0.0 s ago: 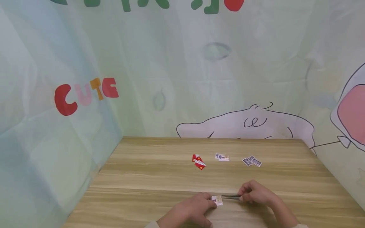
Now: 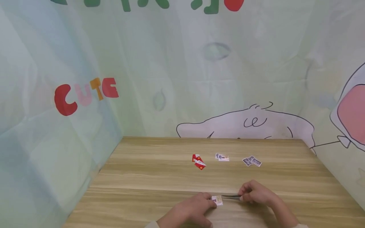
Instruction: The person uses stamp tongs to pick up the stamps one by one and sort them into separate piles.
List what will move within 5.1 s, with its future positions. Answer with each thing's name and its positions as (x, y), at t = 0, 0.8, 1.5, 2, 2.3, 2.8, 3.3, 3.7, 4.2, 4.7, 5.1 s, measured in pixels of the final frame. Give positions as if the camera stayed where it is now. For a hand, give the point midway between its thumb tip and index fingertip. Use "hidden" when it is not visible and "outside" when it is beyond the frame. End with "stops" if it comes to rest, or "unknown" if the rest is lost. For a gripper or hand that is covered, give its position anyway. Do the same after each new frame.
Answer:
metal stamp tongs: (233, 197) (231, 199) (231, 200) (235, 195) (237, 194) (236, 187) (234, 179) (237, 175) (235, 173) (234, 171) (231, 172)
white and yellow illustrated stamp: (217, 201) (217, 201) (217, 201) (219, 196) (220, 194) (220, 186) (219, 180) stops
left hand: (207, 215) (207, 215) (207, 215) (208, 214) (208, 211) (206, 204) (203, 198) (202, 196) (201, 194) (200, 190) (201, 191)
right hand: (231, 196) (229, 198) (230, 199) (233, 195) (235, 195) (235, 188) (232, 181) (233, 177) (231, 174) stops

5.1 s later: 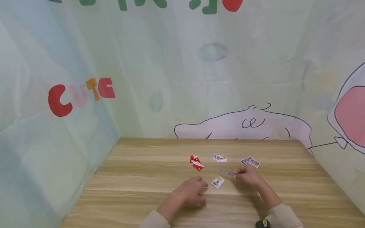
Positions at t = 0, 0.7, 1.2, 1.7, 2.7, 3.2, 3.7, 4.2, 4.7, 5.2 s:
metal stamp tongs: (229, 173) (230, 177) (232, 179) (231, 181) (231, 174) (233, 169) (234, 166) (234, 164) (236, 165) (240, 173)
white and yellow illustrated stamp: (218, 182) (218, 182) (218, 182) (218, 182) (218, 174) (219, 167) (220, 162) stops
left hand: (200, 192) (205, 192) (206, 194) (207, 194) (204, 187) (206, 185) (207, 183) (208, 183) (208, 186) (205, 193)
right hand: (227, 175) (228, 179) (229, 180) (230, 181) (229, 175) (229, 171) (230, 168) (230, 167) (233, 169) (237, 178)

